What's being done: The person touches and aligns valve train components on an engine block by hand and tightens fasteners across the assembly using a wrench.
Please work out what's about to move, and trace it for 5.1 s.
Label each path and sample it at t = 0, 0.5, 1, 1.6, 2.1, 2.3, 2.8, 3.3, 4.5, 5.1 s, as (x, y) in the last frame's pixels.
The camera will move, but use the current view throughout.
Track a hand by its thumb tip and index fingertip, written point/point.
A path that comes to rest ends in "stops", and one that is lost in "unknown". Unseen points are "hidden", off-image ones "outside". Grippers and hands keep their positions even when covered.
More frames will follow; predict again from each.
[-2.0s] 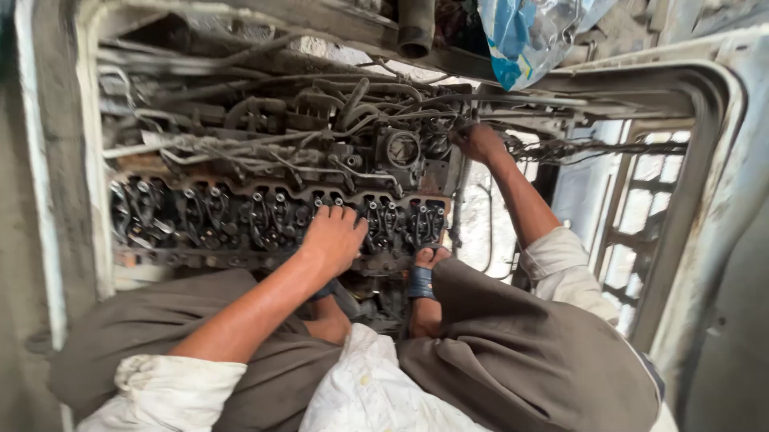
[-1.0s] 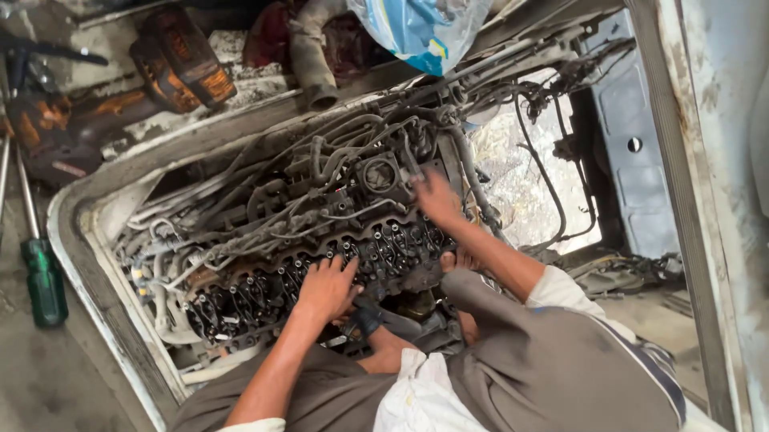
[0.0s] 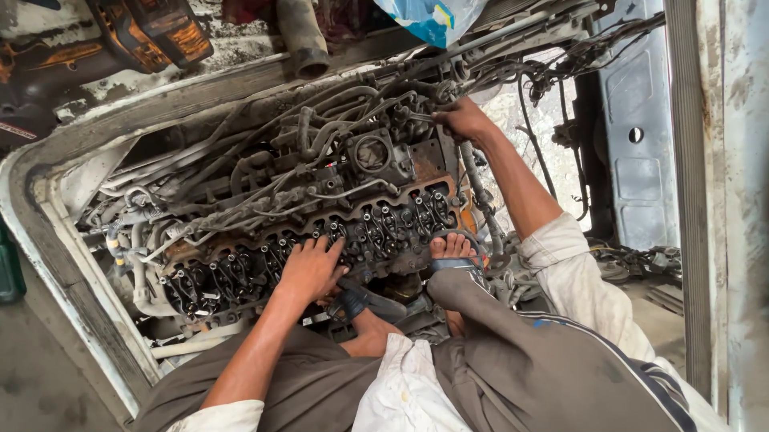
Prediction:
silver wrench: (427, 118) (408, 147) (430, 107) (425, 106) (418, 120) (417, 109) (429, 83) (409, 125) (402, 130) (430, 98)
left hand: (343, 270)/(338, 238) (340, 274)/(335, 240) (386, 186)/(384, 150) (395, 113)/(389, 76) (396, 114)/(387, 73) (402, 114)/(386, 75) (403, 107)/(386, 73) (395, 109)/(386, 71) (383, 108)/(387, 73) (398, 116)/(386, 74)
right hand: (436, 115)/(433, 122) (410, 156)/(410, 153) (439, 111)/(436, 118) (432, 109)/(431, 113) (426, 129)/(424, 131) (423, 116)/(426, 117) (437, 85)/(438, 86) (414, 135)/(412, 128) (399, 149)/(399, 151) (451, 90)/(449, 102)

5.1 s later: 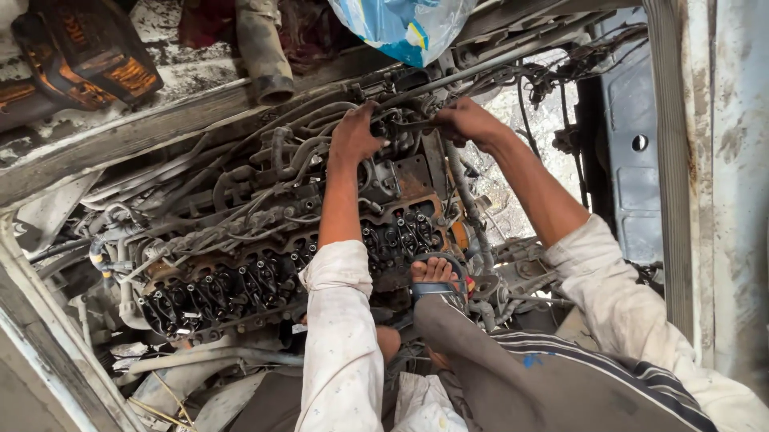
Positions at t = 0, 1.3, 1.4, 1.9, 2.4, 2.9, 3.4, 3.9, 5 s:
silver wrench: (416, 125) (390, 165) (394, 167) (411, 130) (400, 132) (392, 154) (408, 126) (387, 153) (393, 155)
left hand: (385, 142)/(371, 99) (366, 144)/(372, 103) (372, 142)/(375, 103) (385, 144)/(377, 98) (373, 138)/(376, 96) (375, 138)/(375, 91) (383, 140)/(381, 94) (370, 140)/(375, 93) (370, 138)/(376, 95)
right hand: (437, 116)/(436, 128) (386, 190)/(383, 193) (395, 192)/(389, 194) (425, 132)/(425, 140) (409, 135)/(404, 129) (396, 165)/(399, 144) (415, 127)/(408, 126) (385, 170)/(392, 151) (395, 168)/(396, 154)

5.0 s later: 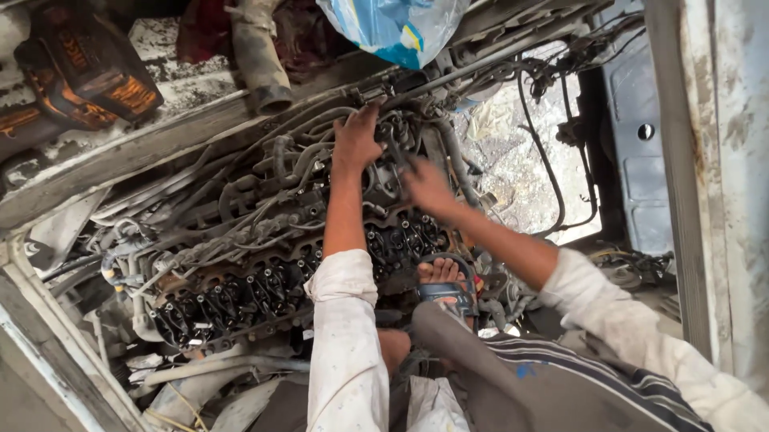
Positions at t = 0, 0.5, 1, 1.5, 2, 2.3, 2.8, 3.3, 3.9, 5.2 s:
silver wrench: (400, 157) (410, 126) (400, 153) (408, 121) (398, 153) (407, 126) (390, 160) (410, 132) (389, 160) (404, 126)
right hand: (402, 171)/(402, 157) (412, 131)/(407, 130) (407, 159)/(404, 140) (416, 123)/(412, 124) (400, 165)/(406, 151) (415, 129)/(411, 119) (387, 173)/(392, 162) (420, 137)/(421, 141) (383, 178)/(392, 161) (416, 131)/(426, 130)

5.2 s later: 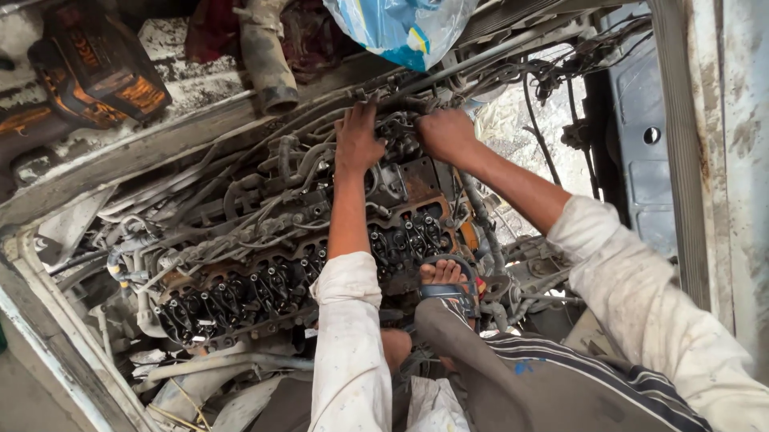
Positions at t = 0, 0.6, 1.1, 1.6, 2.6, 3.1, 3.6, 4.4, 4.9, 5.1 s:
silver wrench: (408, 130) (406, 147) (390, 154) (415, 137) (408, 153) (406, 140) (435, 114) (418, 113) (421, 130) (415, 125)
left hand: (380, 140)/(374, 96) (390, 145)/(379, 94) (373, 138)/(382, 91) (392, 141)/(383, 92) (376, 139)/(378, 95) (249, 210)/(176, 191) (110, 313)/(23, 315) (100, 306)/(20, 299) (102, 312)/(17, 303) (105, 313)/(19, 303)
right hand: (420, 135)/(431, 134) (411, 156)/(414, 155) (384, 167)/(386, 154) (426, 139)/(420, 136) (407, 161)/(414, 155) (403, 146)/(413, 141) (450, 117)/(451, 106) (421, 115)/(411, 100) (427, 139)/(425, 114) (420, 131)/(417, 102)

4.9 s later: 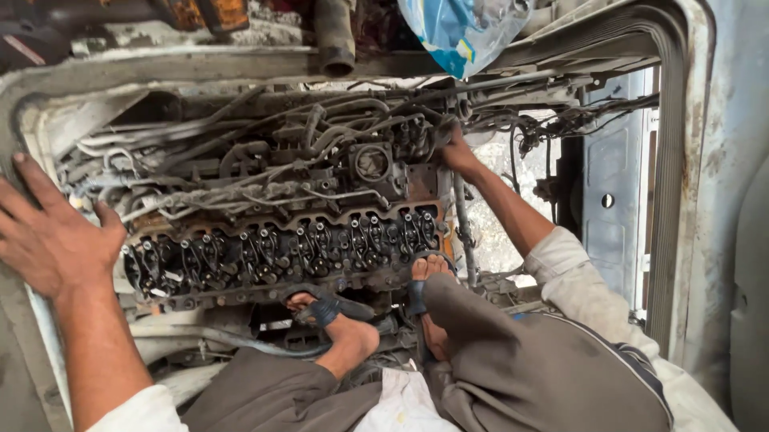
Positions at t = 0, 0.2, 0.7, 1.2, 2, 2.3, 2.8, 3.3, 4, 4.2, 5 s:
left hand: (97, 218)/(19, 178) (98, 221)/(21, 179) (100, 228)/(26, 186) (98, 224)/(25, 184) (99, 226)/(24, 185) (100, 224)/(24, 185) (99, 219)/(22, 175) (100, 220)/(24, 177) (104, 224)/(28, 181) (106, 228)/(29, 185) (104, 230)/(28, 191)
right hand: (437, 148)/(438, 127) (434, 138)/(436, 114) (419, 133)/(429, 122) (414, 139)/(424, 121) (414, 137)/(427, 128) (415, 132)/(423, 121) (417, 129)/(424, 117) (417, 133)/(427, 121) (417, 136)/(429, 125) (420, 135)/(425, 117) (418, 138)/(423, 119)

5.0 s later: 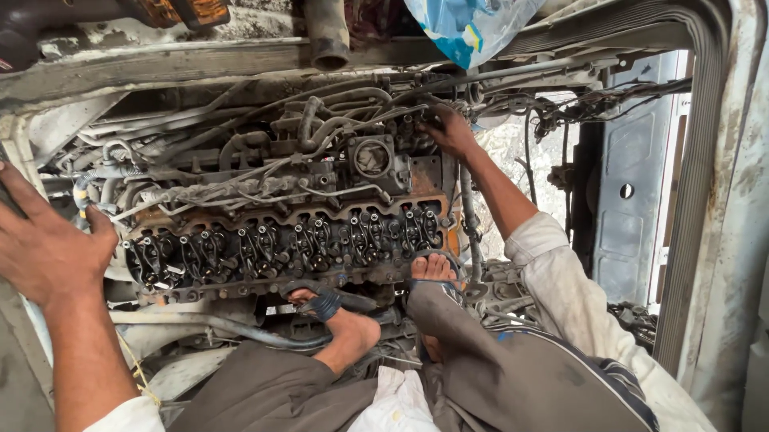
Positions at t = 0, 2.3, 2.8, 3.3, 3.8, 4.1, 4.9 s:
right hand: (418, 127)/(425, 106) (439, 114)/(430, 97) (443, 116)/(441, 102) (439, 143)/(440, 126) (441, 114)/(429, 99) (444, 113)/(433, 101) (445, 136)/(462, 139)

